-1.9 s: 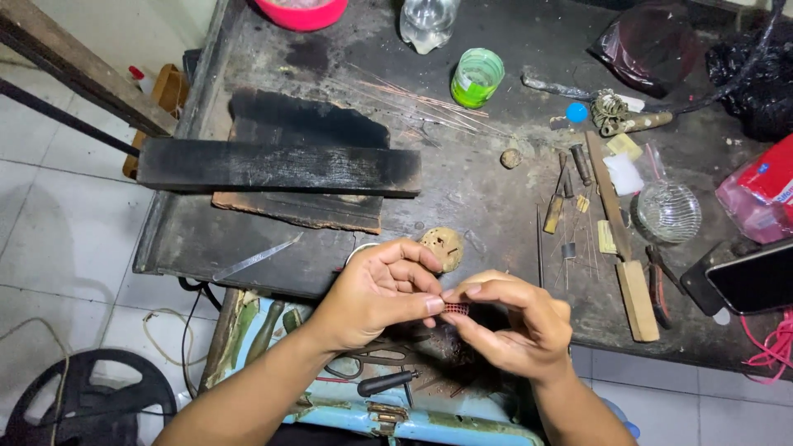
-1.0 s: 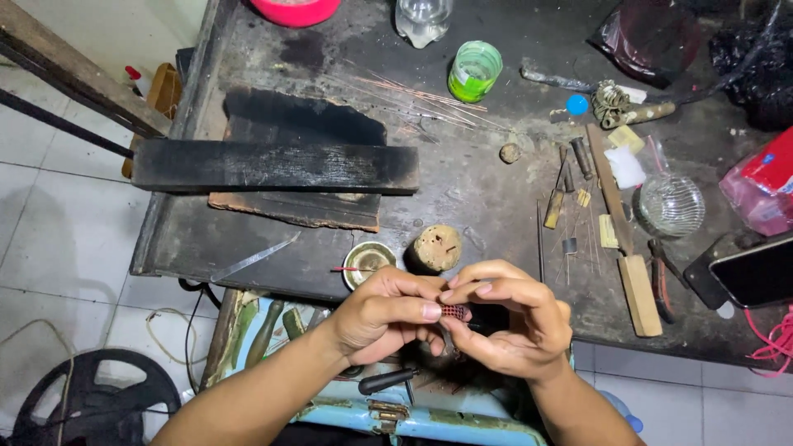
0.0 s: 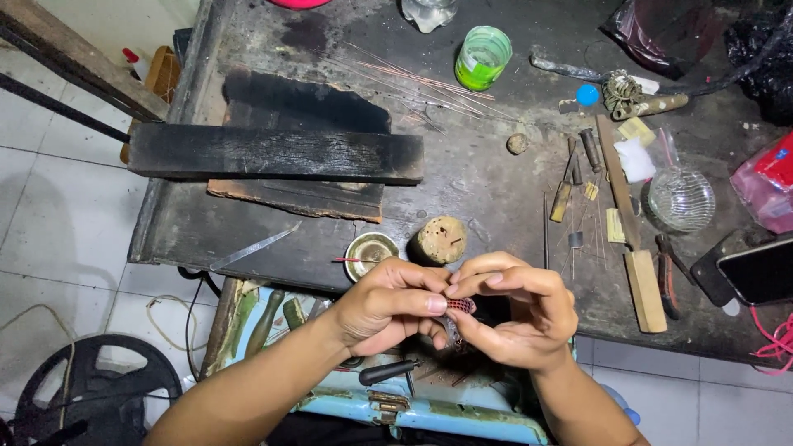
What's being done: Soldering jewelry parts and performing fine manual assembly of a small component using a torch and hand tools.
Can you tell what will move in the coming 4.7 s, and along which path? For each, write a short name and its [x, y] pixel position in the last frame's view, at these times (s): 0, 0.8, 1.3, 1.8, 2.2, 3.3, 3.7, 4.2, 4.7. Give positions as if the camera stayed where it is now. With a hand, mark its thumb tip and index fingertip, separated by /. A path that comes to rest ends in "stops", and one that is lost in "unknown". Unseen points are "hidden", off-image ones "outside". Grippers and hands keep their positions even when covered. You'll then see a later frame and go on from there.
left hand: [439, 303]/[456, 304] [432, 302]/[458, 301] [428, 313]/[461, 309] [428, 314]/[454, 307] [432, 310]/[455, 307] [432, 302]/[441, 307] [430, 300]/[435, 304] [432, 308]/[441, 305] [433, 311]/[435, 311]
right hand: [451, 312]/[494, 279] [451, 312]/[495, 272] [445, 321]/[491, 280] [445, 320]/[492, 277] [446, 317]/[494, 275] [442, 313]/[496, 273] [445, 310]/[493, 276] [442, 314]/[476, 300] [442, 318]/[476, 307]

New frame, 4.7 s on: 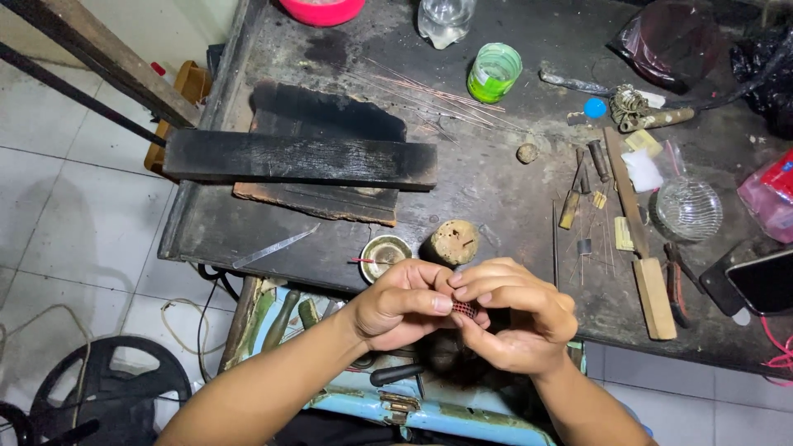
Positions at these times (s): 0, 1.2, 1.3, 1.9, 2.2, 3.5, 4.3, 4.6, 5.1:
small copper openwork ring: [463, 308] [465, 299] [466, 298] [461, 299] [457, 295] [448, 284] [463, 311] stops
left hand: [443, 306]/[445, 306] [442, 299]/[444, 297] [442, 298]/[444, 297] [441, 300]/[443, 296] [438, 296]/[433, 297] [426, 287]/[436, 285] [448, 321]/[443, 318] stops
right hand: [452, 312]/[486, 300] [456, 306]/[498, 287] [456, 305]/[499, 287] [521, 320]/[576, 282] [551, 308]/[570, 297] [486, 317]/[490, 308] [471, 332]/[472, 324] [470, 332]/[470, 324] [471, 325]/[473, 318]

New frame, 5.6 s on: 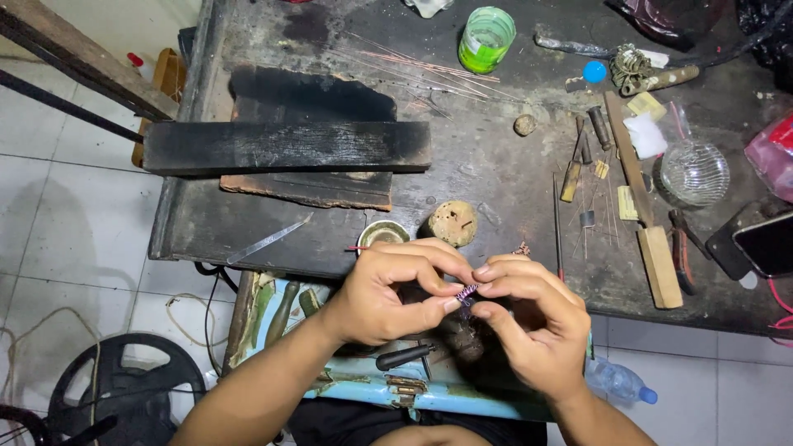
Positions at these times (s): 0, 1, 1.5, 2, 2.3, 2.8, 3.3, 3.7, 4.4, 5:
small copper openwork ring: [467, 292] [456, 284] [438, 260] [453, 275] [457, 288] [453, 288] [457, 284] [459, 282] [452, 260] [452, 257]
left hand: [448, 309]/[447, 306] [439, 303]/[430, 298] [417, 271]/[412, 266] [431, 282]/[426, 281] [432, 293]/[430, 290] [433, 294]/[426, 293] [435, 293]/[428, 294] [437, 291]/[430, 294] [432, 271]/[430, 273] [433, 267]/[429, 272]
right hand: [472, 309]/[484, 294] [487, 301]/[505, 277] [469, 306]/[464, 294] [466, 303]/[468, 305] [457, 303]/[456, 303] [458, 299]/[454, 302] [459, 294]/[460, 299] [461, 290]/[462, 296] [447, 273]/[457, 273] [452, 267]/[455, 265]

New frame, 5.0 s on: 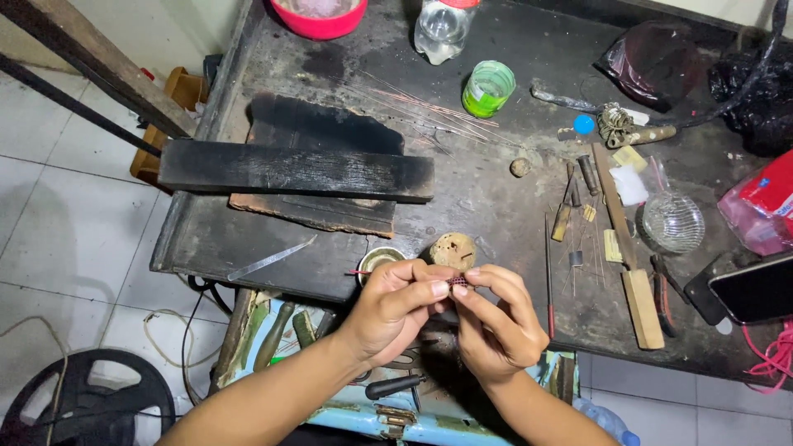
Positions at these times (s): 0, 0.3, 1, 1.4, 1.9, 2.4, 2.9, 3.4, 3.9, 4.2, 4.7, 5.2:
small copper openwork ring: [457, 281] [457, 278] [456, 279] [455, 284] [463, 304] [496, 281] [502, 279] [497, 295] [494, 295] [492, 296] [490, 293] [488, 289]
left hand: [438, 290]/[435, 294] [439, 290]/[430, 298] [438, 291]/[432, 297] [438, 295]/[431, 297] [445, 318]/[449, 306] [480, 286]/[494, 277] [492, 280]/[502, 268] [482, 291]/[495, 285] [473, 290]/[486, 288] stops
right hand: [455, 291]/[460, 289] [457, 293]/[459, 288] [455, 291]/[458, 285] [454, 292]/[456, 287] [463, 309]/[472, 294] [493, 290]/[515, 285] [495, 287]/[522, 285] [489, 303]/[510, 300] [495, 308]/[507, 305] [490, 304]/[505, 305] [487, 303]/[503, 301] [489, 300]/[499, 296]

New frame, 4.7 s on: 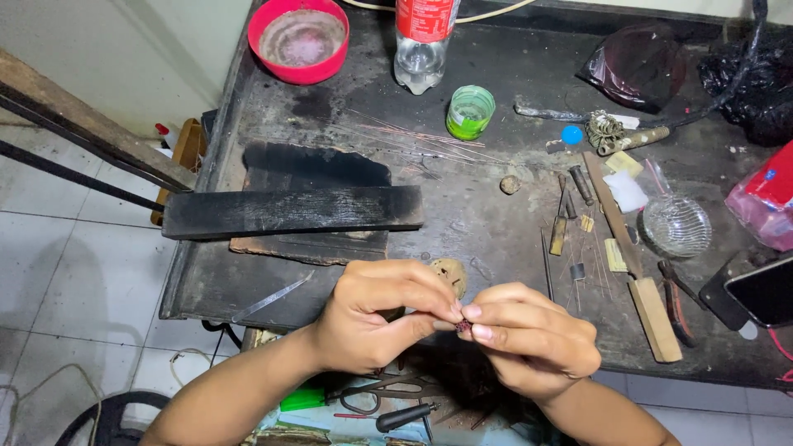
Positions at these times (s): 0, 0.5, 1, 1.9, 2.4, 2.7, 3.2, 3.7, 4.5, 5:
small copper openwork ring: [463, 326] [462, 322] [460, 321] [463, 324] [461, 325] [460, 323] [458, 321] [460, 319] [458, 307] [468, 279]
left hand: [440, 321]/[450, 321] [443, 320]/[449, 318] [441, 320]/[448, 314] [446, 326]/[447, 323] [445, 327]/[446, 322] [445, 327]/[447, 321] [443, 322]/[445, 320] [447, 320]/[450, 312] [442, 305]/[445, 289] [433, 307]/[449, 263]
right hand: [466, 335]/[479, 332] [469, 331]/[475, 328] [461, 327]/[471, 319] [472, 333]/[481, 325] [470, 331]/[479, 325] [471, 331]/[479, 324] [468, 329]/[476, 321] [466, 331]/[480, 320] [459, 323]/[476, 307] [450, 300]/[474, 288]

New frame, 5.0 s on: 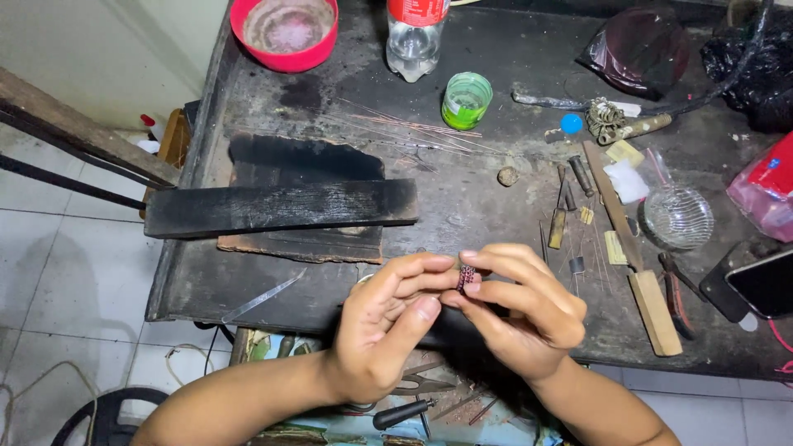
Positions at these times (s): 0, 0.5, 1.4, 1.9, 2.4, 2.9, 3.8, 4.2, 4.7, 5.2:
small copper openwork ring: [466, 279] [465, 280] [459, 270] [461, 270] [460, 266] [461, 268] [457, 261] [454, 259] [458, 262] [458, 266]
left hand: [429, 309]/[446, 262] [428, 298]/[445, 258] [421, 280]/[439, 241] [425, 280]/[442, 240] [425, 277]/[442, 237] [425, 281]/[444, 239] [427, 283]/[437, 230] [422, 274]/[437, 224] [427, 281]/[444, 229] [430, 284]/[444, 234]
right hand: [447, 300]/[472, 288] [451, 304]/[512, 260] [451, 295]/[498, 244] [454, 292]/[502, 248] [452, 291]/[501, 241] [446, 289]/[496, 246] [474, 263]/[475, 240] [455, 288]/[476, 237] [452, 287]/[476, 248] [452, 286]/[474, 257]

